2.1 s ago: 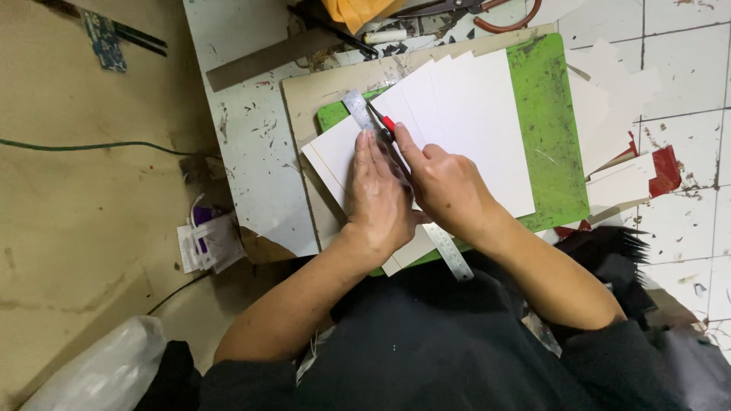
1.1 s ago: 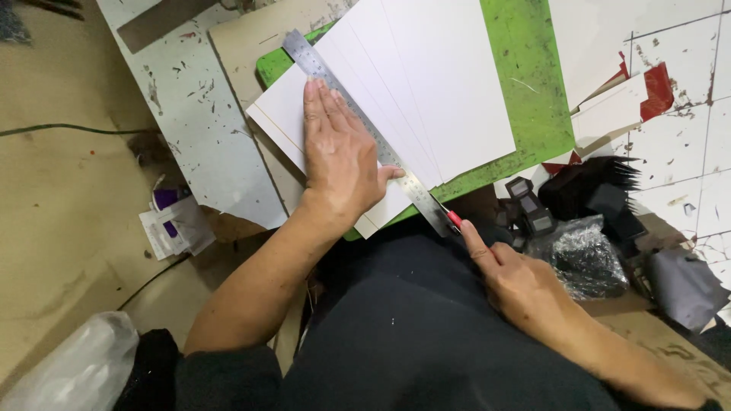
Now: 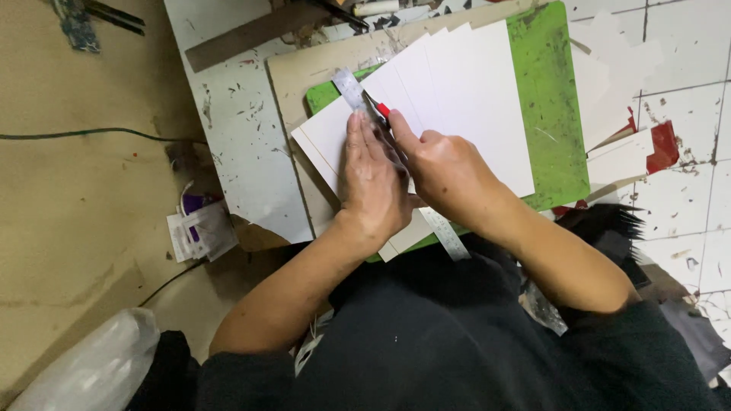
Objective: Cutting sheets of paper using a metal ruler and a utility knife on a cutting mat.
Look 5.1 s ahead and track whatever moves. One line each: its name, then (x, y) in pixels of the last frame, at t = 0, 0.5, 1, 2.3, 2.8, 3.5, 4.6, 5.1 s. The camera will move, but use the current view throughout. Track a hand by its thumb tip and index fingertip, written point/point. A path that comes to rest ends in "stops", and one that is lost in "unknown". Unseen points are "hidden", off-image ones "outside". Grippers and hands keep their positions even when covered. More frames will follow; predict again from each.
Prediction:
red utility knife: (384, 112) (471, 246) (482, 213) (557, 153) stops
short metal ruler: (400, 163) (408, 167) (414, 182) (554, 91) stops
stack of narrow paper pieces: (328, 148) (333, 145) (332, 149) (357, 200) (351, 208) (361, 222) (419, 216) (429, 227)
fanned stack of white paper: (463, 103) (463, 103) (463, 103) (476, 139) (444, 131) stops
rubber band: (319, 155) (319, 155) (319, 155) (343, 229) (337, 237) (347, 248) (389, 219) (399, 230)
left hand: (428, 203)/(383, 132) (428, 203)/(379, 131) (431, 209)/(381, 134) (282, 165)/(279, 162) (257, 190)/(256, 189) (322, 198)/(285, 183) (365, 176)/(370, 160) (371, 168)/(377, 161)
right hand: (417, 154)/(390, 113) (503, 302)/(481, 252) (468, 258)/(491, 207) (473, 204)/(484, 178) (433, 235)/(430, 209) (430, 246)/(426, 212) (448, 184)/(461, 138) (455, 192)/(471, 146)

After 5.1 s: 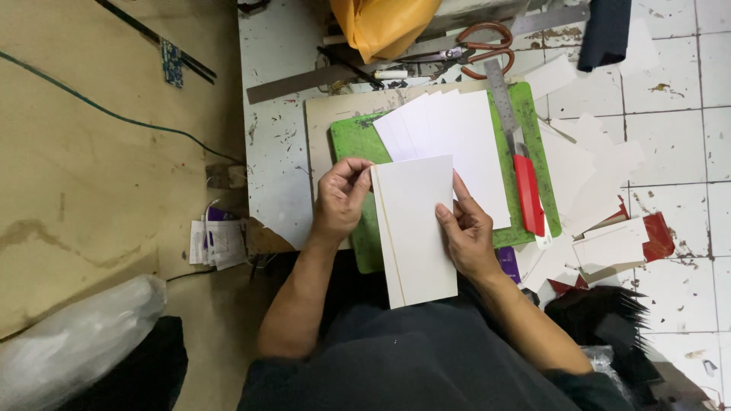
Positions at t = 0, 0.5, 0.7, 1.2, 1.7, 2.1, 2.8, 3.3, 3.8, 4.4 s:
stack of narrow paper pieces: (415, 231) (489, 154) (496, 145) (462, 162) (444, 171) (443, 174) (461, 170) (703, 78) hidden hidden
white rectangular card: hidden hidden hidden hidden hidden hidden (417, 166) (414, 185) (415, 189) (411, 183)
rubber band: (389, 235) (392, 196) (388, 188) hidden hidden hidden hidden hidden hidden hidden
left hand: (370, 170)/(376, 166) (385, 193)/(388, 190) (376, 183)/(379, 179) (448, 192)/(421, 146) (454, 216)/(412, 153) (453, 220)/(416, 157) (428, 200)/(404, 151) (392, 182)/(391, 173) (391, 182)/(389, 186) (379, 174)/(385, 179)
right hand: (439, 207)/(453, 171) (526, 145)/(558, 121) (533, 140)/(564, 116) (492, 146)/(517, 117) (456, 176)/(462, 144) (451, 179)/(453, 152) (469, 191)/(477, 157) (713, 97)/outside unknown

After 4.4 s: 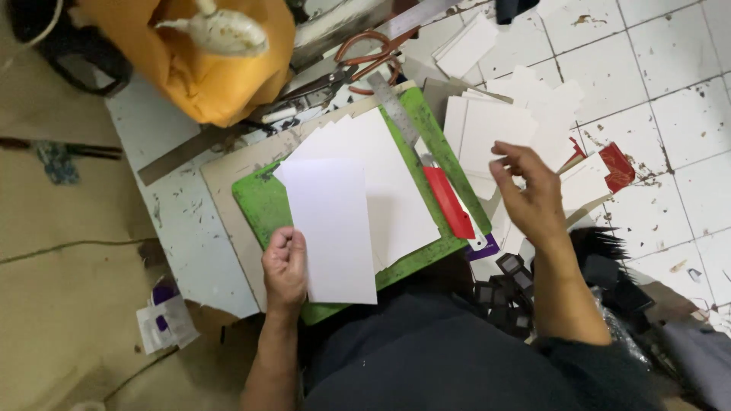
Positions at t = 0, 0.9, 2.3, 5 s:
fanned stack of white paper: (386, 183) (350, 203) hidden hidden
white rectangular card: (330, 231) (303, 234) (293, 231) hidden
left hand: (293, 234)/(302, 236) (275, 235)/(283, 231) (273, 240)/(281, 230) unknown
right hand: (490, 165)/(494, 144) (357, 231)/(365, 183) (651, 238)/(659, 240) (498, 164)/(531, 160)

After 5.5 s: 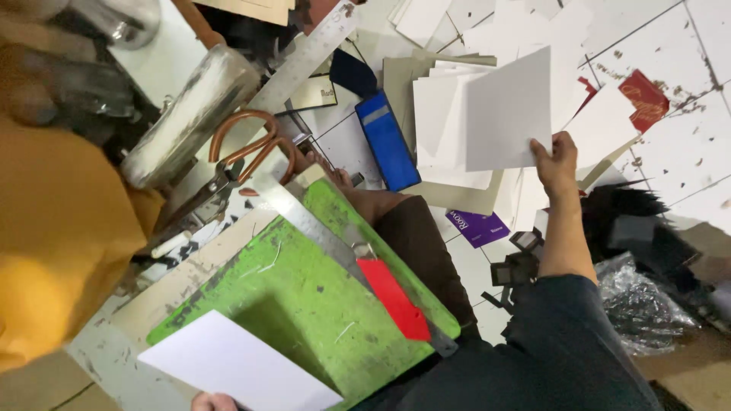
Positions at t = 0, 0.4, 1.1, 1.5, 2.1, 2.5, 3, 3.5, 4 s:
white rectangular card: hidden (199, 364) outside (142, 400) outside outside (233, 396) outside outside
stack of large paper sheets: (508, 112) (422, 186) outside (141, 339) (191, 360) (198, 395) (216, 347) (226, 379) (242, 378)

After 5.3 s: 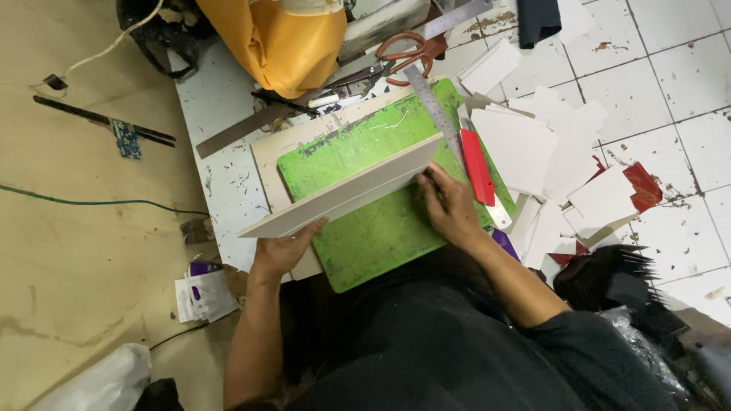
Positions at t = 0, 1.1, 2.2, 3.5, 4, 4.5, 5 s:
white rectangular card: (354, 204) (355, 205) (373, 191) (365, 210) (369, 213) (358, 216) (357, 216)
stack of large paper sheets: (345, 190) (345, 190) (352, 131) (366, 196) (382, 199) (381, 199) (372, 199)
left hand: (315, 232)/(310, 228) (318, 238)/(313, 225) (340, 214)/(319, 197) (306, 238)/(296, 228) (317, 239)/(303, 225) (298, 239)/(293, 235) (288, 242)/(284, 234)
right hand: (420, 178)/(412, 165) (423, 177)/(415, 159) (372, 216)/(367, 205) (433, 194)/(427, 183) (436, 195)/(430, 187) (437, 195)/(432, 193) (436, 202)/(428, 192)

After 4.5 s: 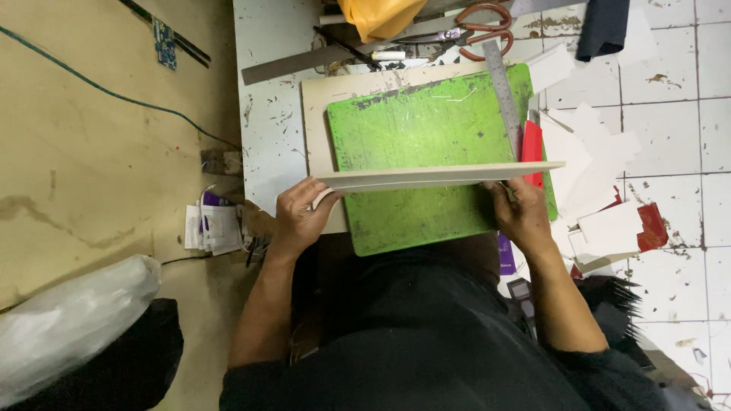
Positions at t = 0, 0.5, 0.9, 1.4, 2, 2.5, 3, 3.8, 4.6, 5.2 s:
stack of large paper sheets: (434, 175) (428, 172) (429, 177) (429, 179) (430, 170) (432, 147) (437, 174) (437, 195) stops
left hand: (339, 194)/(335, 190) (331, 195)/(330, 186) (336, 189)/(326, 175) (334, 192)/(329, 175) (326, 189)/(327, 186) (322, 149)/(330, 140) (336, 183)/(334, 171) (340, 192)/(344, 176) stops
right hand: (489, 184)/(485, 181) (489, 191)/(485, 179) (489, 184)/(491, 162) (488, 185)/(490, 165) (487, 203)/(483, 191) (477, 204)/(478, 211) (492, 197)/(488, 188) (494, 199)/(493, 181) stops

